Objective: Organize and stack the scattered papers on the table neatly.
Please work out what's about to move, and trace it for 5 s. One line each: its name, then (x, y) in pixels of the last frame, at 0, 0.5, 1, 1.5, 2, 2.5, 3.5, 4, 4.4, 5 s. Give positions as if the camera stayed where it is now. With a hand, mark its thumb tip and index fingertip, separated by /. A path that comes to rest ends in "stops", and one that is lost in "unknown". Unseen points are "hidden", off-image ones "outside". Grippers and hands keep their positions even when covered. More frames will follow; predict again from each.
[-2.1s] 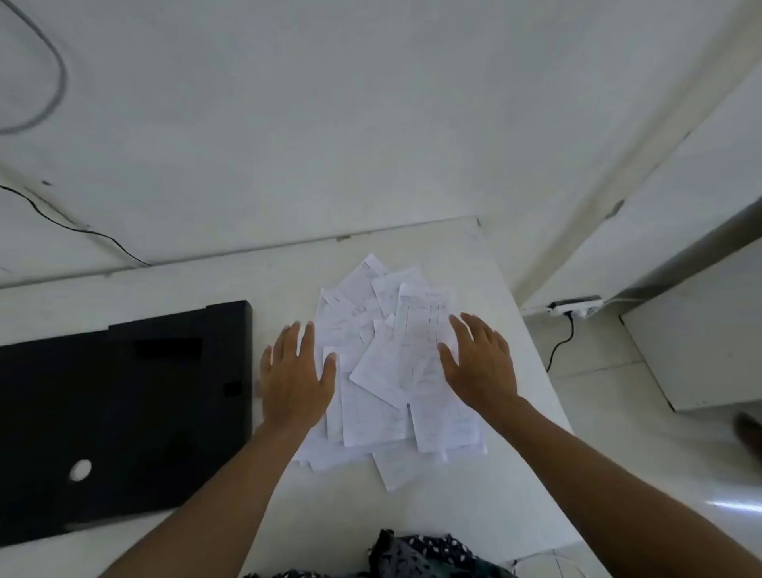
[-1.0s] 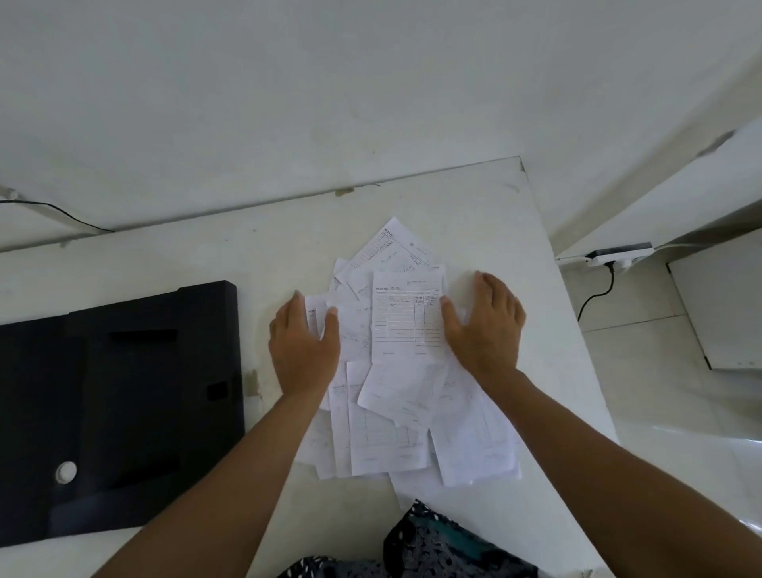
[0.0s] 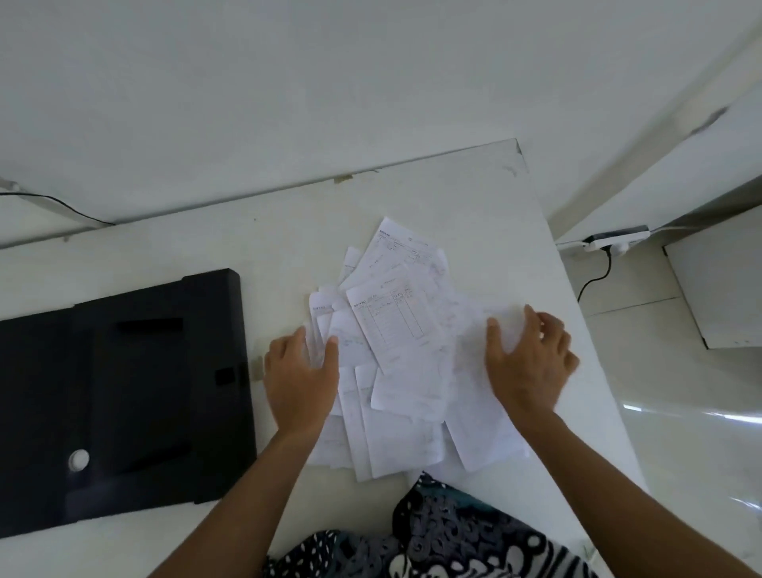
pile of white paper receipts: (407, 355) (415, 371) (419, 368) (418, 361) (405, 354) (410, 351) (412, 357) (416, 377) (416, 386) (418, 387)
left hand: (332, 340)/(309, 335) (351, 393)/(325, 383) (356, 389)/(343, 385) (364, 340)/(353, 359) (362, 333)/(350, 334) (351, 309)/(335, 311) (339, 303)/(347, 288) (359, 344)/(358, 353) (359, 372)/(360, 369) (367, 420)/(366, 412)
right hand: (494, 323)/(528, 312) (476, 403)/(533, 379) (491, 377)/(525, 368) (466, 330)/(499, 318) (449, 330)/(482, 323) (462, 305)/(496, 299) (474, 280)/(481, 276) (466, 331)/(487, 322) (474, 373)/(501, 359) (461, 432)/(480, 413)

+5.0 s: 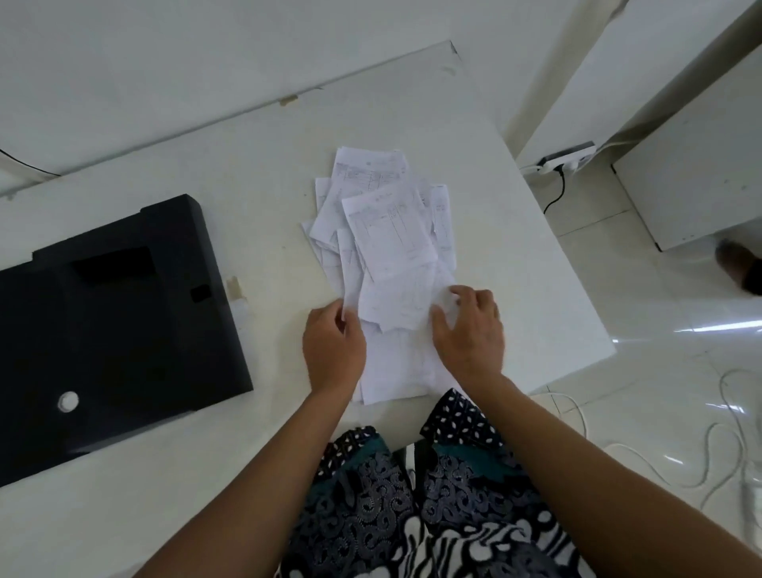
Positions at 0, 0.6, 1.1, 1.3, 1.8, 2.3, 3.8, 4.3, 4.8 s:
pile of white paper receipts: (391, 277) (392, 272) (387, 265) (387, 265) (386, 264) (387, 273) (399, 284) (399, 290) (405, 294)
left hand: (346, 309)/(345, 308) (352, 326)/(332, 315) (359, 347)/(347, 331) (336, 314)/(323, 305) (329, 253)/(300, 235) (333, 219)/(326, 225) (360, 299)/(347, 287) (383, 310)/(373, 300) (377, 301)/(360, 286)
right hand: (435, 308)/(451, 292) (440, 321)/(472, 305) (435, 336)/(448, 312) (450, 303)/(462, 288) (436, 237)/(470, 221) (407, 221)/(435, 206) (447, 295)/(473, 280) (415, 327)/(446, 308) (424, 355)/(442, 303)

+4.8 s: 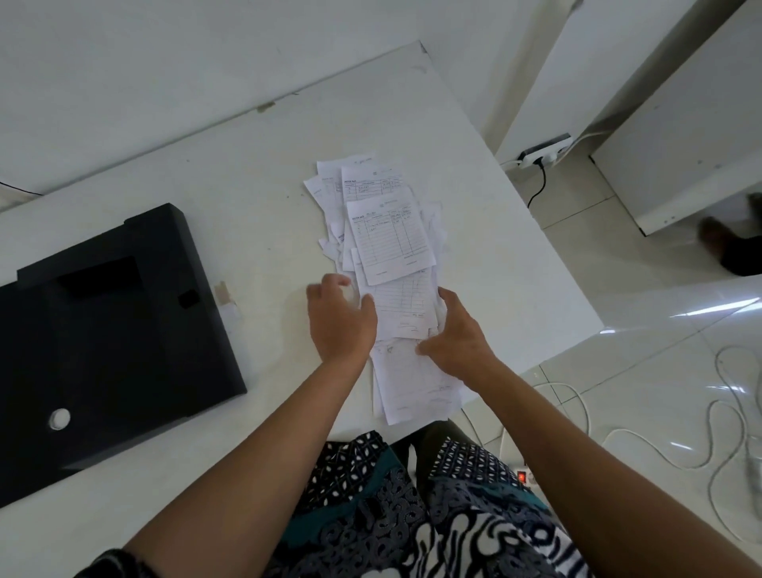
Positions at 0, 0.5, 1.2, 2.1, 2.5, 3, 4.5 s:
pile of white paper receipts: (393, 286) (394, 280) (401, 264) (378, 241) (376, 235) (378, 237) (389, 261)
left hand: (365, 295)/(348, 282) (394, 278)/(387, 247) (392, 276)/(383, 241) (343, 241)/(316, 241) (325, 216)/(309, 219) (344, 224)/(340, 231) (364, 203)/(351, 189)
right hand: (415, 345)/(430, 293) (434, 334)/(433, 330) (503, 301)/(500, 318) (415, 233)/(434, 228) (406, 211)/(430, 198) (390, 223)/(421, 196) (422, 271)/(454, 253)

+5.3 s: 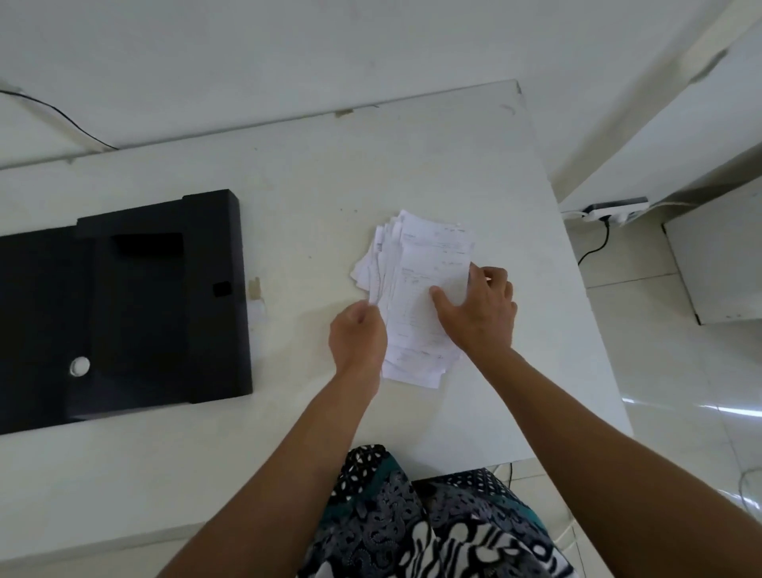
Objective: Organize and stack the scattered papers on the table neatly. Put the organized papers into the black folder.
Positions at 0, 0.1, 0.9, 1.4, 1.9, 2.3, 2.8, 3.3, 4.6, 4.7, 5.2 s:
pile of white paper receipts: (413, 298) (411, 294) (406, 286) (397, 283) (392, 275) (389, 269) (391, 274) (401, 274) (401, 175) (397, 183) (388, 195)
left hand: (370, 316)/(377, 320) (375, 302)/(384, 313) (365, 255)/(355, 237) (353, 263)/(324, 252) (343, 225)/(343, 213) (347, 257)/(357, 265) (366, 263)/(359, 270) (384, 270)/(365, 269) (366, 196)/(354, 193) (374, 207)/(353, 183) (370, 207)/(356, 201)
right hand: (434, 288)/(463, 274) (427, 289)/(455, 262) (430, 274)/(459, 264) (427, 267)/(451, 253) (418, 255)/(440, 223) (406, 260)/(446, 228) (408, 262)/(435, 258) (407, 267)/(430, 260) (422, 206)/(443, 184) (417, 213)/(445, 181) (409, 217)/(433, 187)

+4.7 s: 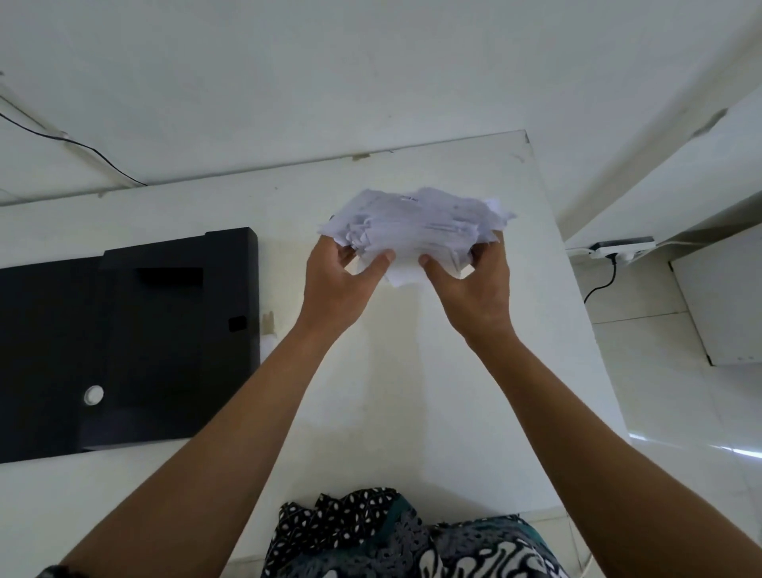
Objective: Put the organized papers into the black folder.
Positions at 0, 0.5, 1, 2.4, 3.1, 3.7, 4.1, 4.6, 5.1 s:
pile of white paper receipts: (412, 231) (403, 243) (400, 317) (395, 314) (406, 295) (406, 270) (401, 241) (401, 264) (396, 277)
left hand: (389, 253)/(370, 230) (386, 254)/(372, 246) (393, 319)/(391, 300) (374, 303)/(346, 260) (370, 286)/(365, 263) (374, 278)/(352, 248) (375, 280)/(373, 269) (382, 285)/(367, 270) (362, 261)/(344, 239)
right hand: (430, 260)/(458, 231) (423, 264)/(447, 236) (434, 263)/(436, 256) (440, 293)/(446, 322) (425, 295)/(416, 277) (422, 286)/(439, 267) (410, 292)/(418, 274) (414, 295)/(430, 277) (401, 301)/(420, 282)

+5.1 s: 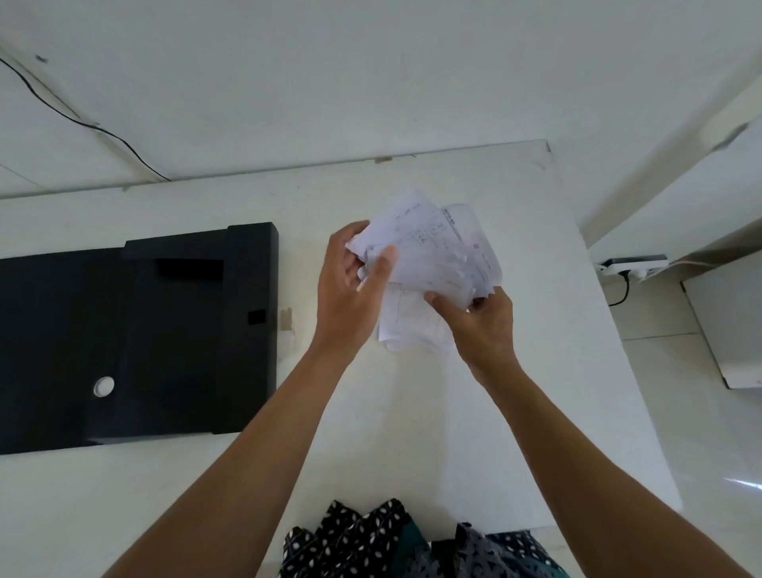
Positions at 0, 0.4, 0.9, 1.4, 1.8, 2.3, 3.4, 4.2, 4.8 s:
pile of white paper receipts: (424, 269) (406, 259) (409, 268) (394, 256) (402, 252) (397, 252) (418, 278) (420, 261) (427, 253)
left hand: (393, 249)/(375, 228) (343, 227)/(353, 233) (353, 237)/(358, 245) (343, 197)/(350, 199) (383, 271)/(369, 229) (389, 268)/(366, 263) (397, 275)/(387, 268) (400, 274)/(383, 249) (411, 247)/(375, 211)
right hand: (427, 295)/(445, 278) (430, 279)/(441, 263) (422, 282)/(427, 270) (410, 279)/(420, 266) (418, 266)/(421, 251) (455, 220)/(440, 220) (447, 213)/(437, 216) (427, 282)/(440, 271) (423, 268)/(461, 243)

